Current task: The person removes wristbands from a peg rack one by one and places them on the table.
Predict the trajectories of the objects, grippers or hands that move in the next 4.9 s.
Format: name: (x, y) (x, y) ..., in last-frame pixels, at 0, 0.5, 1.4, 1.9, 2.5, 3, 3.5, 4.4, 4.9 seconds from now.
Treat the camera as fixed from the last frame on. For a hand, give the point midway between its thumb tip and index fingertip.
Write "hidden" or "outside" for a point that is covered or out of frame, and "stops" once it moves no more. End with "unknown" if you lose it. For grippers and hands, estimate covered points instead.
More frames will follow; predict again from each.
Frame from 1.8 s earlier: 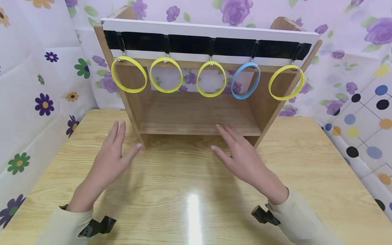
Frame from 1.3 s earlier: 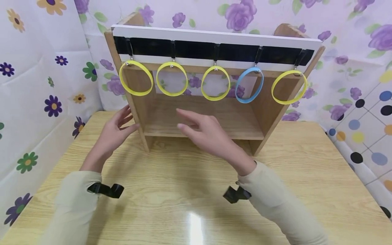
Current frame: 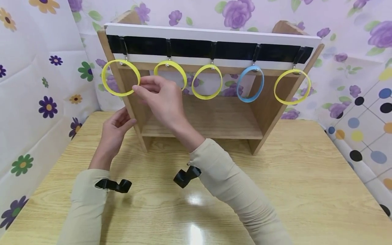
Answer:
yellow wristband: (121, 78) (107, 80) (150, 120) (184, 131) (216, 139) (230, 150) (233, 162) (230, 167) (231, 167)
right hand: (136, 85) (129, 85) (165, 122) (194, 132) (223, 138) (235, 148) (238, 159) (235, 162) (231, 150)

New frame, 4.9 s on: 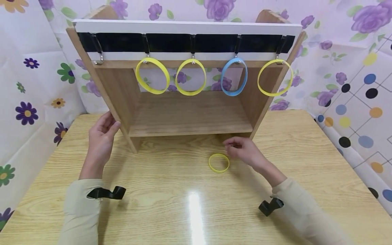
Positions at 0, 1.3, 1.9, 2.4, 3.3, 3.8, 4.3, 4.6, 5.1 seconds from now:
yellow wristband: (153, 76) (153, 76) (149, 76) (142, 75) (149, 98) (172, 133) (204, 140) (220, 144) (237, 157)
right hand: (222, 146) (172, 99) (159, 86) (154, 81) (164, 98) (183, 130) (211, 138) (227, 142) (243, 151)

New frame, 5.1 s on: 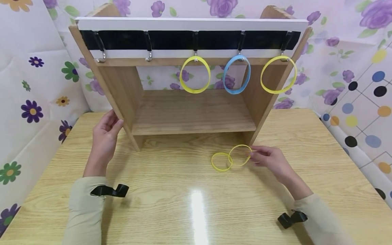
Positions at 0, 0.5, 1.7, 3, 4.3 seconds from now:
yellow wristband: (195, 74) (195, 74) (195, 74) (195, 74) (192, 67)
right hand: (246, 150) (250, 155) (243, 143) (205, 97) (197, 81)

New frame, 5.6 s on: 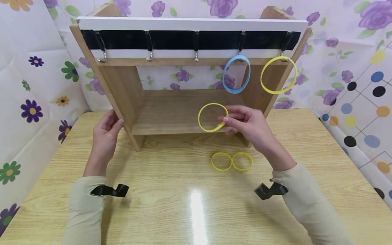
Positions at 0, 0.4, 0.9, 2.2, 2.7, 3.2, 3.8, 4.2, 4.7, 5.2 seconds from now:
yellow wristband: (213, 118) (228, 130) (245, 141) (263, 159) stops
right hand: (220, 114) (233, 127) (249, 139) (267, 156) (267, 156) (268, 153) (261, 132) (252, 110) (237, 92) (236, 87)

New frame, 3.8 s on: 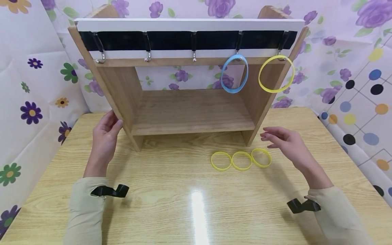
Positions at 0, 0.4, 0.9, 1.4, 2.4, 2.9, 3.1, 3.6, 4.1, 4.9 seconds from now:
blue wristband: (235, 74) (235, 74) (235, 74) (235, 74) (228, 76) (226, 100) (227, 108) (225, 132) (225, 157) (222, 179)
right hand: (260, 131) (250, 109) (235, 92) (234, 86) (232, 84) (231, 102) (233, 110) (234, 127) (232, 150) (229, 172)

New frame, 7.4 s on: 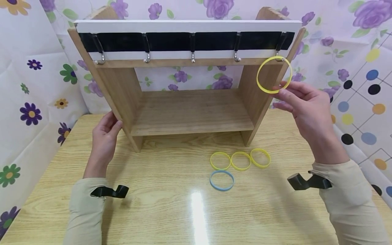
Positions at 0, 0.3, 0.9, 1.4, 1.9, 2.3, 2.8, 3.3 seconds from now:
yellow wristband: (274, 75) (274, 74) (272, 73) (257, 111) (255, 142) (251, 162) (248, 178) (247, 180)
right hand: (274, 89) (276, 85) (277, 83) (263, 114) (260, 142) (257, 159) (254, 172) (252, 173)

